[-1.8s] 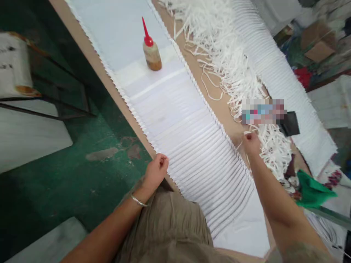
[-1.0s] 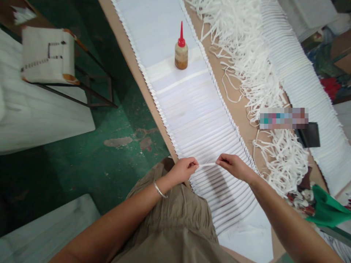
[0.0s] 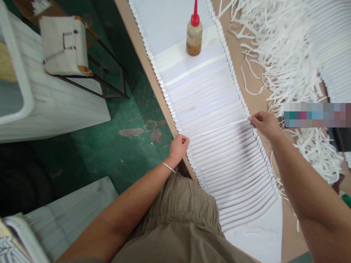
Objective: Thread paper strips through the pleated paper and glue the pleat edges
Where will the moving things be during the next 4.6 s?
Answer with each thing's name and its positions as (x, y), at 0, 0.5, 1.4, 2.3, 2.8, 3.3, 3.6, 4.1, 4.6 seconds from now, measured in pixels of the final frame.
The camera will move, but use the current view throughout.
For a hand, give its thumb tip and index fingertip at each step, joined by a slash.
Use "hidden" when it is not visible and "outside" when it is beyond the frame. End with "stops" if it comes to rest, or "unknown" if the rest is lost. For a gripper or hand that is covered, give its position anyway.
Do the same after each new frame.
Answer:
white paper strip: hidden hidden hidden (231, 158) (215, 141) (217, 126) (216, 123) (214, 123) (214, 121)
left hand: (188, 140)/(187, 143) (188, 140)/(187, 143) (188, 139)/(186, 142) (225, 166)/(232, 163) (187, 148)/(186, 153) (185, 138)/(185, 141) stops
right hand: (249, 119)/(251, 122) (250, 117)/(250, 118) (245, 116)/(245, 117) (235, 162)/(235, 165) (244, 139)/(245, 142) (247, 116)/(249, 119) (246, 113)/(249, 115) (244, 111)/(245, 113) (244, 109)/(245, 110)

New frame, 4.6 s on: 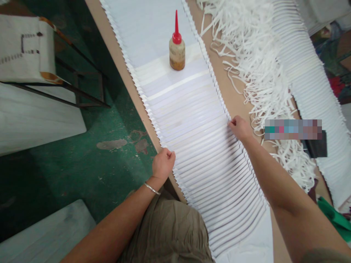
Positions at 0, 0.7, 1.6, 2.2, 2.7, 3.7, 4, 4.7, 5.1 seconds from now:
white paper strip: hidden (248, 108) (202, 168) (204, 143) (203, 135) (199, 136) (201, 138) hidden hidden
white paper strip: hidden hidden hidden hidden hidden hidden (251, 116) (218, 177) (201, 173)
left hand: (173, 153)/(170, 159) (176, 159)/(173, 165) (180, 173)/(178, 177) (172, 154)/(170, 158) (171, 150)/(170, 153) (171, 149)/(170, 153) (170, 149)/(165, 155) (212, 182)/(220, 181) (183, 177)/(183, 180)
right hand: (230, 123)/(231, 124) (245, 114)/(245, 114) (224, 162)/(226, 165) (231, 131)/(235, 134) (232, 123)/(234, 125) (226, 122)/(227, 123) (245, 121)/(247, 120) (222, 183)/(224, 186) (221, 172)/(222, 176)

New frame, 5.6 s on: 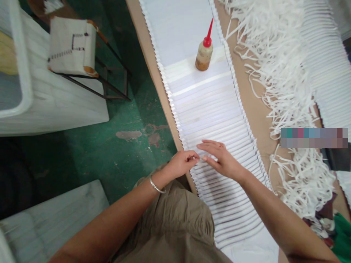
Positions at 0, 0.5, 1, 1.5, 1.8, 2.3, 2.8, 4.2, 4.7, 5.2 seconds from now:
white paper strip: (201, 158) (210, 147) (217, 131) (217, 127) (216, 127) (213, 127) (212, 127) hidden hidden hidden
white paper strip: hidden hidden hidden hidden hidden hidden (255, 82) (206, 140) (214, 130) (214, 125)
left hand: (198, 161)/(198, 164) (186, 152)/(184, 154) (186, 140)/(185, 142) (186, 138)/(185, 141) (186, 138)/(185, 141) (185, 138)/(185, 141) (187, 134)/(183, 137) (180, 140)/(175, 143) (182, 136)/(182, 140) (183, 134)/(182, 137)
right hand: (204, 157)/(199, 150) (233, 144)/(236, 148) (245, 124)/(248, 127) unknown

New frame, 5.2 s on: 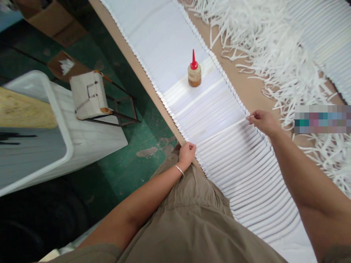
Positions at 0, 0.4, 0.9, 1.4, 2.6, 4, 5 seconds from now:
white paper strip: hidden hidden hidden hidden (217, 150) (199, 148) hidden
left hand: (194, 147)/(194, 149) (194, 147)/(194, 149) (194, 146)/(193, 149) (194, 146)/(192, 147) (217, 150)/(215, 154) (198, 151)/(199, 153) (192, 151)/(194, 149)
right hand: (248, 119)/(249, 120) (247, 116)/(248, 118) (245, 116)/(246, 117) (243, 116)/(243, 117) (221, 152)/(217, 152) (205, 146)/(203, 146) (275, 99)/(283, 92)

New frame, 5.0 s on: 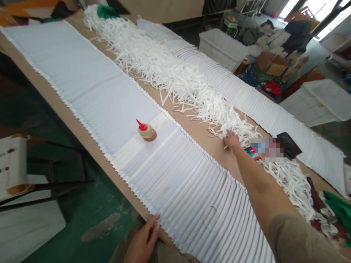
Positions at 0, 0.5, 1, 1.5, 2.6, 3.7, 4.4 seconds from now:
bunch of white paper strips: (224, 132) (227, 146) (213, 152) (226, 166) hidden hidden hidden
white paper strip: hidden hidden hidden (217, 195) (195, 221) (185, 181) (184, 180)
left hand: (158, 228)/(162, 218) (167, 214)/(169, 209) (163, 219)/(167, 215) (188, 217)/(194, 210) (185, 229)/(187, 235) (159, 211)/(159, 216) (159, 210)/(159, 216)
right hand: (225, 138)/(229, 131) (226, 148)/(228, 144) (215, 155)/(215, 155) (218, 200)/(217, 201) (203, 220)/(206, 223) (204, 159)/(208, 159) (204, 156)/(206, 157)

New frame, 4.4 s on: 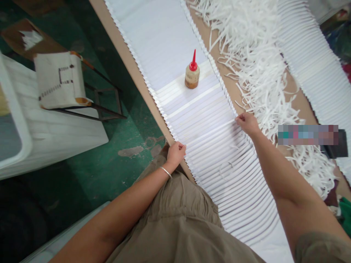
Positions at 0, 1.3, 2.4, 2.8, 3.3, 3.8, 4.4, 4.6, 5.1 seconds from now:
white paper strip: hidden (237, 140) (204, 145) (208, 134) (209, 130) (210, 129) (208, 128) (210, 127) (211, 134)
left hand: (184, 147)/(184, 151) (181, 150)/(178, 155) (181, 150)/(181, 154) (182, 146)/(183, 148) (184, 144)/(183, 147) (184, 143)/(183, 147) (183, 143)/(183, 146) (183, 143)/(182, 145) (192, 148)/(194, 147)
right hand: (236, 120)/(237, 121) (238, 137)/(240, 139) (229, 140)/(230, 142) (234, 124)/(236, 125) (235, 118)/(238, 120) (236, 115)/(237, 117) (232, 115)/(233, 116) (238, 115)/(238, 115) (236, 141)/(234, 141)

